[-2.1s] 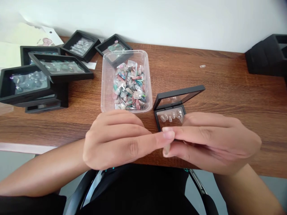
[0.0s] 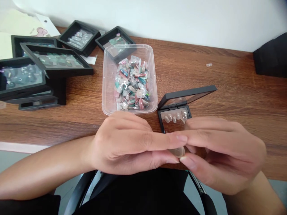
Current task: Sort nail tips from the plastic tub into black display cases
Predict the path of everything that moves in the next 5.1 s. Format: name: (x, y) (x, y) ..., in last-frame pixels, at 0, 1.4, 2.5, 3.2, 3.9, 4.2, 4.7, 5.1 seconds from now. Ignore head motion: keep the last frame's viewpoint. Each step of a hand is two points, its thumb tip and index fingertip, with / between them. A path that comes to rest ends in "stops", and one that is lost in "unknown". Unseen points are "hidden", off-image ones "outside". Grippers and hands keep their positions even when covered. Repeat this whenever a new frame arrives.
large silver star nail tip: (178, 152) (173, 143) (180, 145) (196, 140) (184, 135) (183, 130) (185, 127) (186, 128)
silver glitter nail tip: hidden (174, 160) (181, 206) (176, 169) (174, 151) (175, 151) stops
left hand: (175, 167)/(183, 146) (173, 177)/(172, 179) unknown
right hand: (182, 153)/(173, 154) (179, 136)/(169, 140) (182, 137)/(172, 144) (197, 140)/(184, 131) (186, 132)/(182, 131) (187, 128)/(181, 129) (189, 125)/(183, 127) (191, 126)/(184, 127)

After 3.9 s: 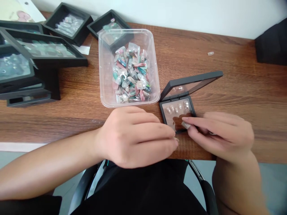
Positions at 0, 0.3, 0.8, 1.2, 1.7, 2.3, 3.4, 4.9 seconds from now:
large silver star nail tip: (186, 125) (186, 121) (188, 118) (188, 118) (179, 124) (173, 124) (174, 122) hidden
left hand: (171, 149)/(172, 146) (169, 137)/(179, 135) (176, 153)/(178, 153) (178, 145)/(179, 138) (170, 137)/(168, 135) (170, 138)/(167, 135) (168, 137)/(168, 135) (173, 136)/(179, 116)
right hand: (189, 122)/(184, 121) (189, 118)/(184, 120) (191, 115)/(185, 117) (193, 116)/(186, 118) (182, 120)/(178, 122) (180, 123)/(176, 122) (178, 126)/(175, 125) (176, 125)/(172, 113)

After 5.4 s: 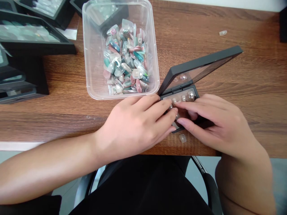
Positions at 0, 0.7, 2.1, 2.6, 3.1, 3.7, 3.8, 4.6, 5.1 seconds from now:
large silver star nail tip: (177, 116) (176, 115) (171, 110) stops
silver glitter nail tip: (183, 138) (183, 138) (184, 136) (188, 126) (192, 114) (179, 109) (179, 109) (176, 107) (176, 108)
left hand: (173, 127)/(174, 111) (171, 127)/(172, 108) (162, 117)/(168, 100) (162, 116)/(166, 101) (163, 116)/(166, 102) (166, 118)/(166, 101) (165, 118)/(166, 102) (163, 119)/(166, 106) (166, 120)/(167, 105)
right hand: (180, 120)/(174, 107) (180, 118)/(172, 109) (184, 139)/(182, 137) unknown

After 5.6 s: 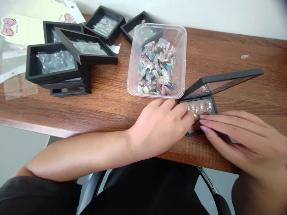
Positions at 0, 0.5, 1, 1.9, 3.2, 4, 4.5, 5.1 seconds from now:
clear plastic tub of nail tips: (157, 62) (157, 62) (158, 64) (160, 85) (157, 81) stops
open black display case: (204, 97) (204, 97) (199, 101) (201, 102) (203, 100) (207, 97) stops
left hand: (189, 126)/(188, 115) (202, 141)/(204, 124) (167, 87)/(161, 84) (170, 105)/(163, 105) (218, 126)/(210, 120) (222, 181)/(249, 191) (219, 172)/(225, 173) (207, 155)/(202, 149)
right hand: (204, 129)/(200, 124) (208, 128)/(206, 126) (208, 124)/(208, 122) (214, 124)/(212, 120) (217, 122)/(215, 119) (215, 129)/(221, 127) (216, 156)/(211, 144) (214, 143)/(215, 144)

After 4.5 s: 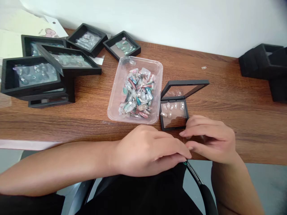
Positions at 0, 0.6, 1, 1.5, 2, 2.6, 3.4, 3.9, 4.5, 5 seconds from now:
large silver star nail tip: (165, 114) (165, 114) (165, 114) (165, 114) hidden hidden hidden (172, 124) stops
silver glitter nail tip: (170, 114) (170, 114) (170, 114) (170, 114) (170, 114) (170, 114) hidden hidden hidden (178, 130)
silver glitter nail tip: hidden (183, 136) (177, 116) (177, 117) stops
left hand: (184, 158)/(188, 158) (179, 148)/(176, 143) (173, 146)/(176, 135) (171, 149)/(172, 144) (168, 143)/(170, 138) (167, 150)/(172, 144) (166, 148)/(175, 144) (160, 148)/(175, 138) (160, 143)/(172, 131) (159, 143)/(171, 131)
right hand: (184, 147)/(181, 138) (184, 137)/(184, 138) (179, 118)/(179, 120) (178, 121)/(178, 119) (181, 119)/(178, 115) (179, 122)/(177, 117) (180, 126)/(172, 121) (182, 124)/(175, 125) (180, 128)/(173, 125) (181, 127)/(176, 130)

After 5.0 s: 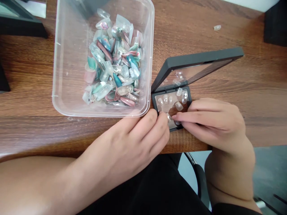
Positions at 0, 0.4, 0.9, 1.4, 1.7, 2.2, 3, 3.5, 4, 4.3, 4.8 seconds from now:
large silver star nail tip: (169, 118) (169, 119) (169, 119) (169, 119) (169, 119) (170, 123) (173, 129) (171, 122) (173, 119) (172, 117) (170, 112)
silver glitter nail tip: (177, 122) (177, 121) (173, 116) (172, 115) (170, 114) (173, 115) stops
left hand: (152, 142)/(168, 124) (152, 142)/(167, 124) (153, 142)/(167, 125) (152, 142)/(171, 123) (153, 142)/(170, 123) (149, 139)/(169, 122) (151, 148)/(166, 128) (156, 150)/(168, 132) (158, 145)/(162, 139) (159, 146)/(165, 138) (158, 147)/(165, 135)
right hand: (180, 117)/(174, 122) (178, 128)/(176, 114) (176, 121)/(173, 115) (176, 120)/(169, 113) (176, 121)/(169, 115) (182, 115)/(179, 111) (175, 133)/(177, 130) (178, 127)/(176, 126) (175, 131)/(172, 128) (173, 125)/(173, 120) (170, 119)/(168, 119)

